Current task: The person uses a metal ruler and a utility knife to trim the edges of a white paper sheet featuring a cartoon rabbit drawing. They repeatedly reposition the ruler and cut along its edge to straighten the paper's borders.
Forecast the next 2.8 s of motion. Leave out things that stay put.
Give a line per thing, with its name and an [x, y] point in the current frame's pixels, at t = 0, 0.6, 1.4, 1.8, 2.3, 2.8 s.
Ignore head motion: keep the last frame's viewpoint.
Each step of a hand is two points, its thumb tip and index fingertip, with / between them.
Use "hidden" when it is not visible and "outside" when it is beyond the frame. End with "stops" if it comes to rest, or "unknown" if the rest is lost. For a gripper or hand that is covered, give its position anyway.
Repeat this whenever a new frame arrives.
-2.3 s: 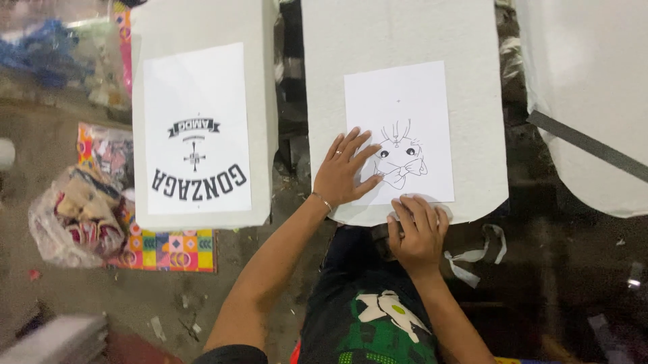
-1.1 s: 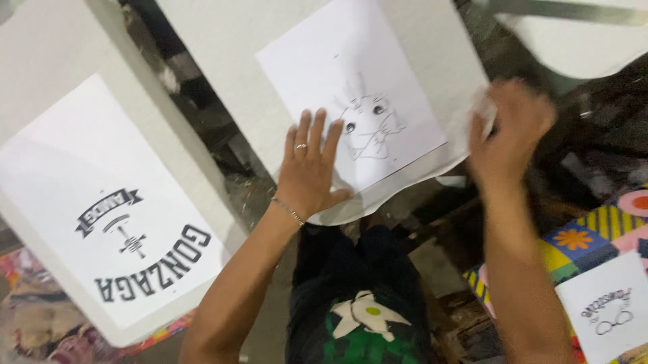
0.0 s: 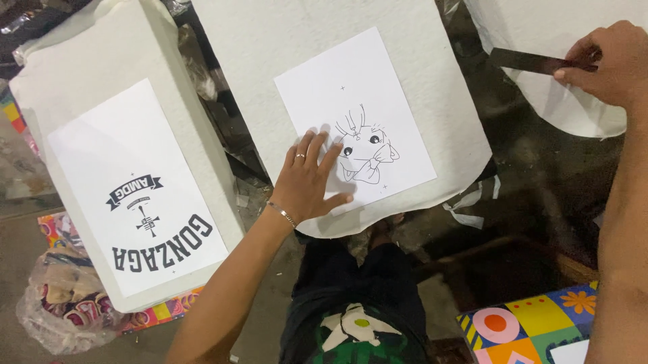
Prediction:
metal ruler: [567, 68] [467, 216] [364, 267] [354, 258] stops
left hand: [353, 197]/[339, 142] [352, 183]/[348, 145] [339, 211]/[366, 147] stops
right hand: [551, 69]/[572, 57] [460, 223]/[477, 203] [364, 271]/[363, 270] [355, 263]/[357, 271] stops

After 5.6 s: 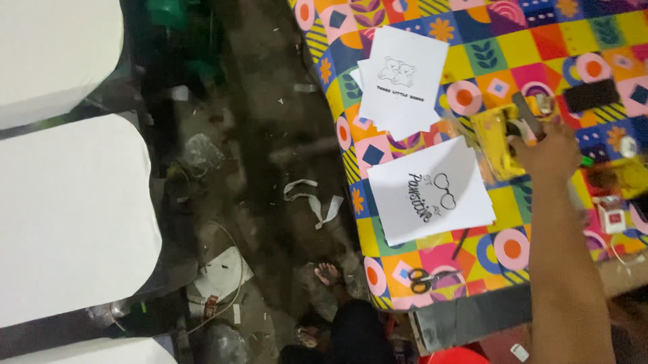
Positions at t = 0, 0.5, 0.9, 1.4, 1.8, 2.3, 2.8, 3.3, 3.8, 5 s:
metal ruler: [537, 129] [397, 225] [253, 323] outside outside outside outside outside stops
yellow tape dispenser: [506, 140] [515, 139] [359, 256] outside outside outside stops
right hand: [510, 139]/[539, 138] [489, 135]/[519, 115] unknown

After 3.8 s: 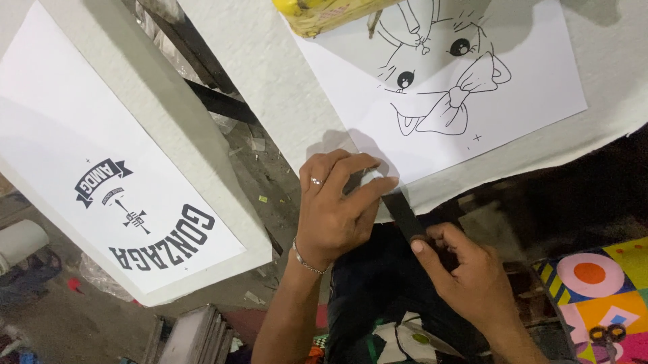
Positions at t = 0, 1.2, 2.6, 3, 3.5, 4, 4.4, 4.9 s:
left hand: [374, 183]/[391, 183] [390, 208]/[391, 182] stops
right hand: [417, 246]/[422, 246] [418, 244]/[422, 247] [417, 246]/[426, 224] [417, 245]/[418, 206] stops

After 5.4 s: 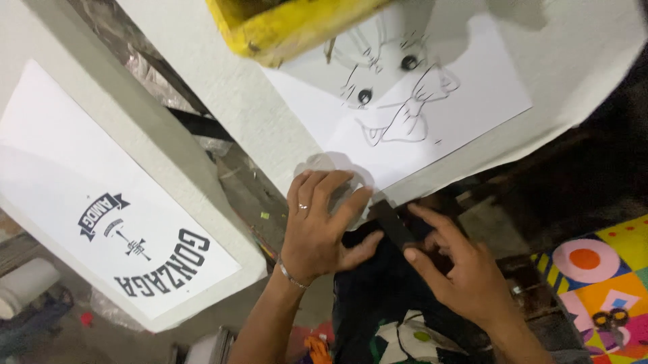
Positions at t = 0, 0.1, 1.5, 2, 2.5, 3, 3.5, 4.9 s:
metal ruler: [409, 245] [430, 245] [539, 175] [543, 173] [543, 173] [548, 183] outside outside
white paper with cartoon animal drawing: [375, 56] [375, 56] [382, 21] [381, 22] [381, 23] [386, 42] stops
left hand: [382, 225]/[369, 190] [406, 222]/[388, 182] [525, 131]/[526, 103] [522, 132]/[524, 103] [520, 133]/[522, 102] [515, 138]/[522, 106] [545, 193]/[545, 152] [580, 145]/[530, 137]
right hand: [410, 252]/[412, 207] [433, 254]/[435, 210] [537, 182]/[548, 155] [544, 181]/[545, 135] [542, 179]/[544, 129] [550, 191]/[549, 161] outside outside

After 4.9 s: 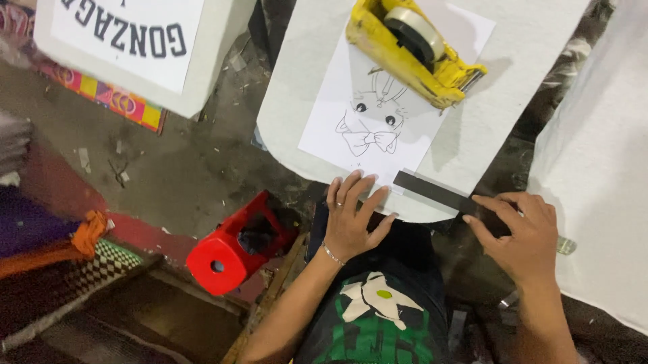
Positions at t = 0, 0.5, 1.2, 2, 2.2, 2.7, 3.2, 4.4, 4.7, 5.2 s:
metal ruler: [484, 211] [490, 216] [499, 227] [499, 224] [500, 224] [500, 224] [501, 224] [458, 209] [452, 206] [452, 212]
left hand: [395, 213]/[387, 189] [398, 211]/[391, 190] [412, 208]/[408, 188] [411, 206]/[408, 184] [410, 205]/[410, 184] [410, 205]/[411, 185] [410, 207]/[410, 184] [360, 176]/[357, 166] stops
right hand: [468, 214]/[477, 202] [475, 215]/[485, 204] [479, 223]/[487, 212] [478, 220]/[486, 208] [479, 219]/[486, 210] [478, 220]/[486, 209] [478, 220]/[486, 207] [439, 208]/[448, 196] [439, 207]/[442, 196] [467, 228]/[471, 207]

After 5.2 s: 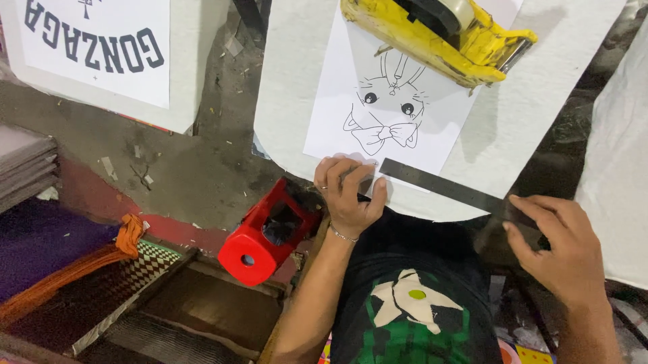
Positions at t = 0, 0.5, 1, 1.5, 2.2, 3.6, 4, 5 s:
metal ruler: [490, 204] [488, 204] [488, 205] [490, 204] [490, 195] [507, 199] [491, 200] [498, 205]
left hand: [380, 176]/[370, 168] [380, 171]/[373, 172] [380, 172]/[376, 172] [380, 171]/[376, 171] [382, 168]/[381, 167] [395, 173]/[388, 173] [395, 183]/[386, 177] [376, 186]/[383, 170]
right hand: [510, 222]/[515, 199] [510, 219]/[511, 199] [510, 218]/[513, 198] [510, 216]/[514, 199] [507, 209]/[520, 198] [517, 211]/[529, 190] [510, 220]/[515, 190] outside

